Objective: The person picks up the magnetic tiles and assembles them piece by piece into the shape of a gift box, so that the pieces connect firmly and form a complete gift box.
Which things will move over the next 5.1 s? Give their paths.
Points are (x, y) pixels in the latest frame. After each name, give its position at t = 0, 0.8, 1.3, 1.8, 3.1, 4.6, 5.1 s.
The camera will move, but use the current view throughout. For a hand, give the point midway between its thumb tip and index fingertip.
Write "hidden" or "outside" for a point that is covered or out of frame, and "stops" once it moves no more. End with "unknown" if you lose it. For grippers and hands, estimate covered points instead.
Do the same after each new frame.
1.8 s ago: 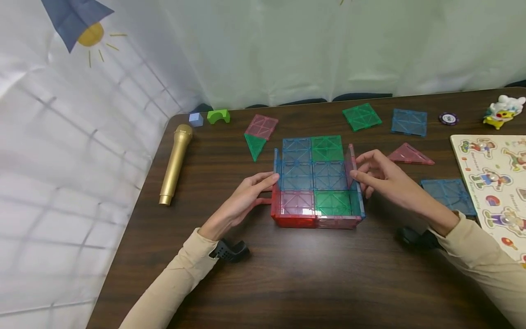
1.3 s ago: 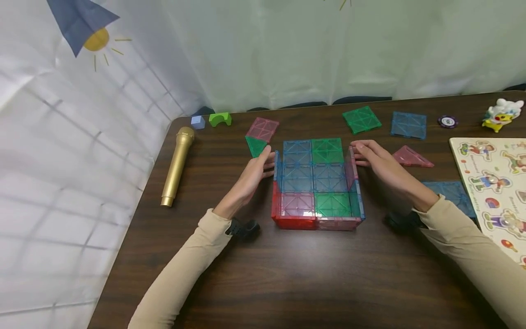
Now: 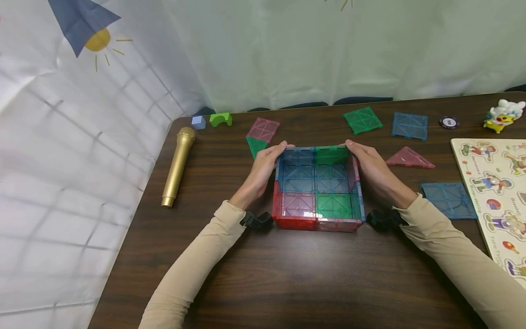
pink square tile: (264, 130) (264, 130) (264, 130) (264, 128) (255, 137) (292, 147) (298, 158)
left hand: (282, 145) (283, 148) (281, 147) (269, 133) (242, 140) (283, 149) (290, 157)

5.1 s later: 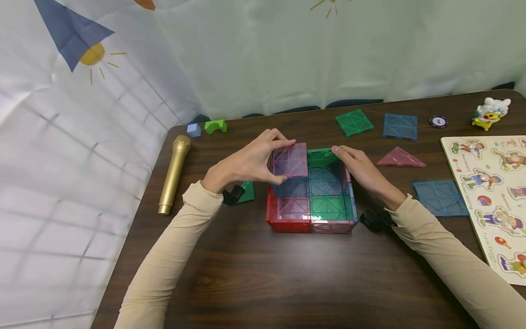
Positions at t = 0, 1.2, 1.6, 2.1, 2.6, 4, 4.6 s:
green square tile: (354, 122) (354, 122) (354, 122) (354, 124) (350, 127) (325, 164) (325, 164)
right hand: (326, 152) (326, 150) (326, 150) (345, 128) (342, 126) (316, 167) (354, 130)

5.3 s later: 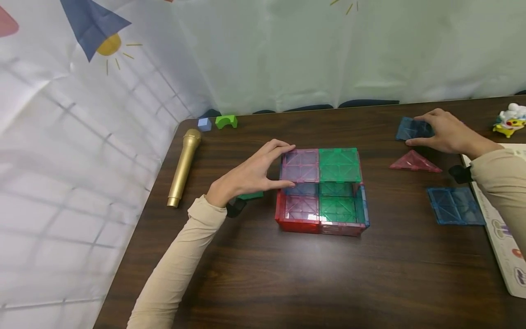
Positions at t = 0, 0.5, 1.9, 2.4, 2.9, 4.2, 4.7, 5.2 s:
blue square tile: (414, 129) (408, 118) (342, 202) stops
blue square tile: (455, 206) (455, 206) (455, 206) (454, 203) (440, 207) (290, 204) (299, 202) (299, 202)
left hand: (286, 167) (285, 167) (283, 166) (283, 166) (283, 166) (279, 153) (278, 155) (278, 184)
right hand: (409, 129) (398, 121) (338, 204) (439, 204) (424, 208) (279, 204) (314, 164) (360, 196)

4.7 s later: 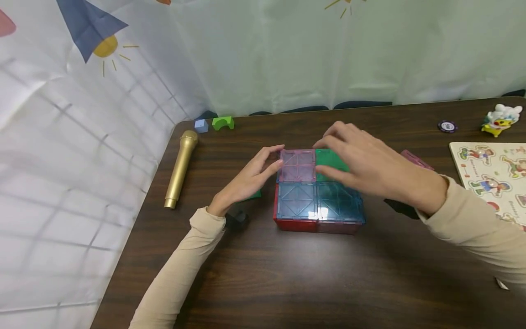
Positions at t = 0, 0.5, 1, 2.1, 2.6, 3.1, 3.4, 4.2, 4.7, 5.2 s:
magnetic tile box: (318, 191) (320, 191) (329, 180) (336, 171) stops
pink square tile: (297, 165) (298, 166) (307, 156) (315, 146) stops
green square tile: (331, 164) (337, 165) (345, 154) (351, 144) stops
blue square tile: (339, 202) (339, 202) (349, 189) (357, 179) stops
blue square tile: (297, 201) (297, 201) (306, 189) (315, 179) stops
green triangle tile: (255, 195) (255, 195) (255, 195) (254, 186) (254, 175) (247, 177) (264, 162) (311, 155) (305, 153) (302, 152)
pink triangle tile: (413, 158) (413, 158) (413, 158) (406, 160) (408, 158) (410, 157) (403, 135) (359, 152) stops
left hand: (275, 155) (276, 183) (290, 182) (255, 190) (248, 177) (238, 180) (258, 163) (303, 159) (298, 159) (295, 157)
right hand: (311, 164) (356, 195) (355, 188) (401, 157) (407, 156) (415, 155) (407, 138) (360, 157) stops

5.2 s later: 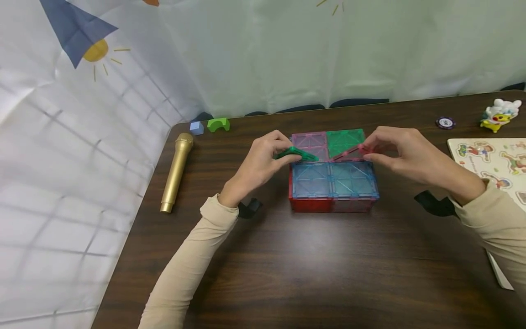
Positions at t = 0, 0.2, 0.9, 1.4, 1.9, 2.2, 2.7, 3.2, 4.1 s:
magnetic tile box: (332, 172) (332, 172) (332, 172) (332, 172) (332, 172) (332, 172) (332, 172) (332, 172) (331, 156)
pink square tile: (310, 146) (310, 146) (310, 146) (310, 146) (310, 146) (310, 146) (310, 146) (310, 146) (310, 129)
green square tile: (346, 143) (346, 143) (346, 143) (346, 143) (346, 143) (346, 143) (346, 143) (346, 143) (346, 127)
blue square tile: (353, 179) (353, 179) (353, 179) (353, 179) (353, 179) (353, 179) (353, 179) (353, 179) (352, 161)
blue square tile: (311, 180) (311, 180) (311, 180) (311, 180) (311, 180) (311, 180) (311, 180) (311, 180) (312, 163)
green triangle tile: (296, 154) (285, 149) (259, 175) (259, 182) (283, 148) (306, 157) (306, 156) (303, 158) (305, 141)
pink triangle tile: (355, 153) (355, 153) (356, 153) (356, 153) (355, 154) (356, 155) (356, 154) (358, 155) (358, 138)
left hand: (290, 158) (276, 154) (249, 172) (246, 178) (272, 153) (301, 160) (299, 162) (271, 157) (294, 173)
right hand: (360, 156) (360, 157) (360, 157) (359, 158) (362, 160) (363, 160) (364, 160) (393, 176) (368, 179)

